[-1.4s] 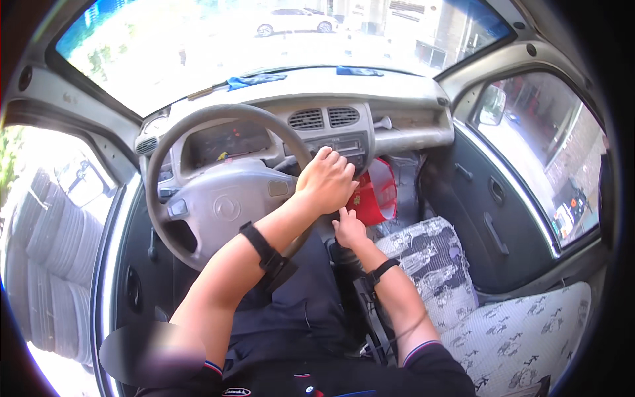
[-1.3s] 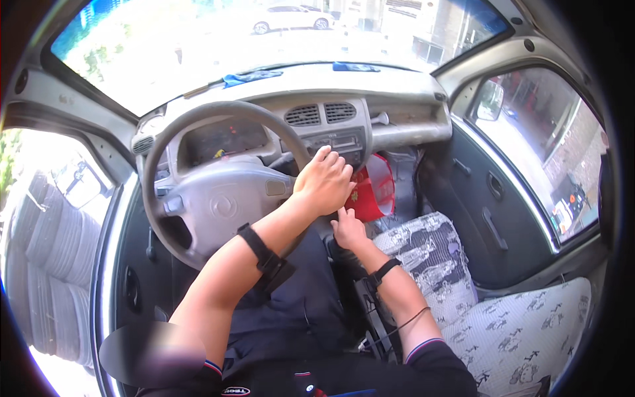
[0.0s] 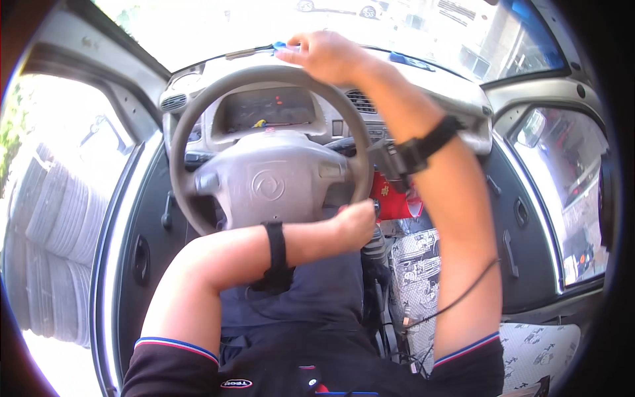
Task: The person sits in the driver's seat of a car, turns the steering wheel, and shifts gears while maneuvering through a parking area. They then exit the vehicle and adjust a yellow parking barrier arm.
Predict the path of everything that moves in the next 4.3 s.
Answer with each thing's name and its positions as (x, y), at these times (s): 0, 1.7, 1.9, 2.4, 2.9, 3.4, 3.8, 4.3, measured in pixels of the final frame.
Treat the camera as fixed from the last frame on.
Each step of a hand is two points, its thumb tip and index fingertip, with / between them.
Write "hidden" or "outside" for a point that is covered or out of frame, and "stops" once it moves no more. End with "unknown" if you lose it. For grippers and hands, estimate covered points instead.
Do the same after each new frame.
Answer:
gray steering wheel: (270, 171) (271, 162) (271, 165) (273, 167) (265, 165) (271, 170) (269, 173) (301, 166)
black gear shift lever: (375, 216) hidden hidden (370, 206) (377, 228) (392, 231) (386, 251) (385, 251)
left hand: (354, 236)/(348, 232) (367, 180)/(364, 163) (342, 100)/(322, 85) (342, 94)/(318, 88) (350, 97)/(326, 91) (296, 76)/(270, 80) (193, 178)/(201, 189) (307, 280)/(310, 284)
right hand: (277, 56)/(295, 48) (357, 215)/(351, 213) (332, 236)/(327, 231) (355, 201)/(359, 194) (372, 226)/(374, 226) (391, 232)/(403, 226) (379, 248)/(394, 240) (372, 93)/(360, 116)

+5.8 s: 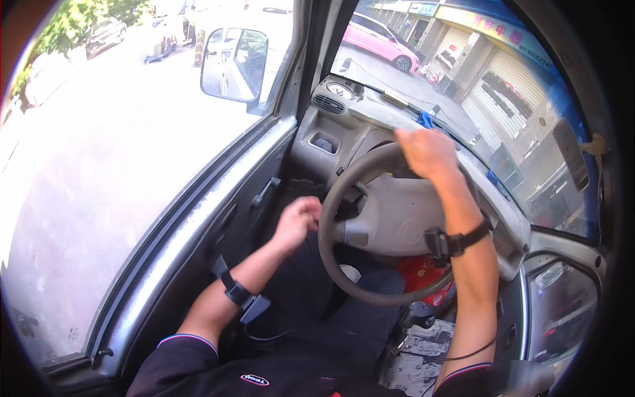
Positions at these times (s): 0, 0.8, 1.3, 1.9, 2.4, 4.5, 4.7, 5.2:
gray steering wheel: (402, 223) (388, 206) (402, 214) (389, 227) (396, 233) (394, 225) (400, 226) (398, 231)
left hand: (316, 219)/(323, 208) (289, 154)/(298, 147) (396, 142)/(388, 123) (377, 325)/(396, 319) (392, 196)/(414, 154) (414, 312)/(419, 299) (400, 319)/(404, 308) (372, 308)/(395, 297)
right hand: (402, 137)/(416, 155) (313, 182)/(315, 177) (461, 187)/(452, 196) (501, 204)/(501, 203) (438, 294)/(425, 298) (469, 191)/(465, 193) (473, 211)/(465, 215) (457, 261)/(447, 259)

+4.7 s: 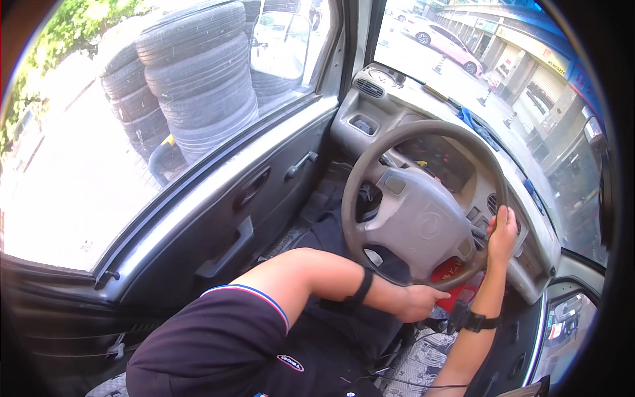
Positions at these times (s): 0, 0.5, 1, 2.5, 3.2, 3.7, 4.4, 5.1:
gray steering wheel: (427, 213) (422, 215) (418, 210) (415, 200) (416, 206) (421, 208) (423, 208) (431, 213)
black gear shift lever: (433, 324) (433, 324) (433, 324) (433, 324) (433, 324) (444, 313) (445, 299) (445, 302)
handbrake lever: hidden hidden (412, 364) (412, 364) (412, 364) (412, 364) (412, 364) (398, 359)
left hand: (413, 316)/(420, 306) (384, 293)/(410, 284) (379, 284)/(400, 283) (366, 232)/(386, 223) (368, 246)/(386, 235) (374, 273)/(394, 268) (385, 288)/(404, 286) (449, 306)/(466, 305)
right hand: (502, 205)/(494, 210) (481, 259)/(471, 256) (475, 254)/(464, 254) (444, 265)/(437, 266) (449, 265)/(443, 267) (452, 300)/(457, 299) (451, 282)/(451, 287) (392, 340)/(395, 342)

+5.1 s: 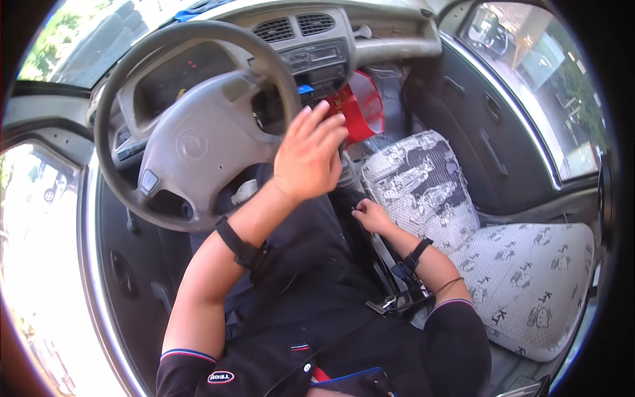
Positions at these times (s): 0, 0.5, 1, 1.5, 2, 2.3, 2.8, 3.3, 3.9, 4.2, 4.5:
handbrake lever: (371, 224) (377, 233) (386, 252) stops
left hand: (328, 157)/(342, 138) (317, 191)/(333, 179) (385, 269)/(401, 252) (525, 264)/(505, 252) (517, 315)/(523, 308) (415, 337)/(443, 326) (141, 265)/(147, 253) (147, 243)/(153, 236) (145, 258)/(147, 248) (150, 267)/(150, 257) (152, 272)/(151, 263)
right hand: (353, 213)/(359, 209) (359, 214)/(362, 219) (380, 175)/(386, 175) (385, 132)/(391, 130) (360, 161)/(345, 143) (360, 163)/(361, 161) (369, 165)/(370, 164) (388, 214)/(387, 223) (340, 145)/(352, 133) (282, 130)/(286, 122) (292, 120)/(294, 114)

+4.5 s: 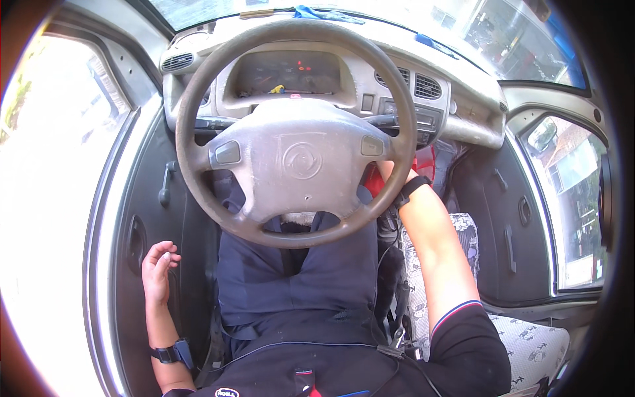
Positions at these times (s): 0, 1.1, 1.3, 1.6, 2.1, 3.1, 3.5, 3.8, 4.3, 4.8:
bunch of car keys: hidden (395, 217) (382, 226) (379, 231) (411, 250) (126, 233) (61, 304) (48, 302) (52, 336) (46, 321)
silver driver's door: (134, 228) (134, 228) (134, 228) (140, 230) (116, 250) (118, 184) (88, 185) (62, 195) (43, 211) (43, 211)
left hand: (169, 254)/(171, 243) (162, 257)/(145, 232) (155, 252)/(144, 230) (138, 257)/(142, 249) (109, 242)/(113, 239) (95, 231)/(82, 226) (93, 228)/(80, 217) (92, 225)/(80, 212) (82, 304)/(79, 298) (83, 350)/(76, 348)
right hand: (367, 163)/(369, 157) (394, 220)/(394, 210) (380, 227)/(383, 220) (376, 216)/(379, 212) (414, 260)/(410, 254) (124, 239)/(123, 212) (63, 318)/(73, 295) (45, 317)/(52, 306) (52, 339)/(52, 334) (46, 331)/(48, 325)

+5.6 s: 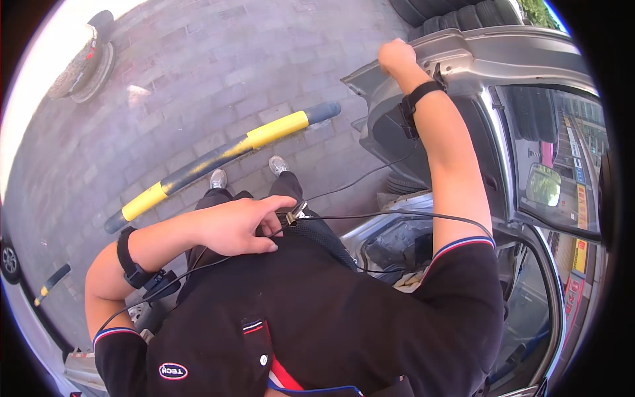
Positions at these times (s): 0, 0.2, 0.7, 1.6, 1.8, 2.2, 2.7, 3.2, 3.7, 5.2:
bunch of car keys: hidden hidden hidden outside outside outside (77, 254) (228, 219) (403, 177) (428, 184)
silver driver's door: (481, 139) (471, 166) (478, 321) stops
left hand: (271, 242)/(293, 207) (237, 204)/(285, 194) (326, 296)/(351, 305) (149, 347)/(224, 385) unknown
right hand: (393, 67)/(391, 58) (369, 137)/(374, 122) (306, 309)/(332, 291) outside unknown

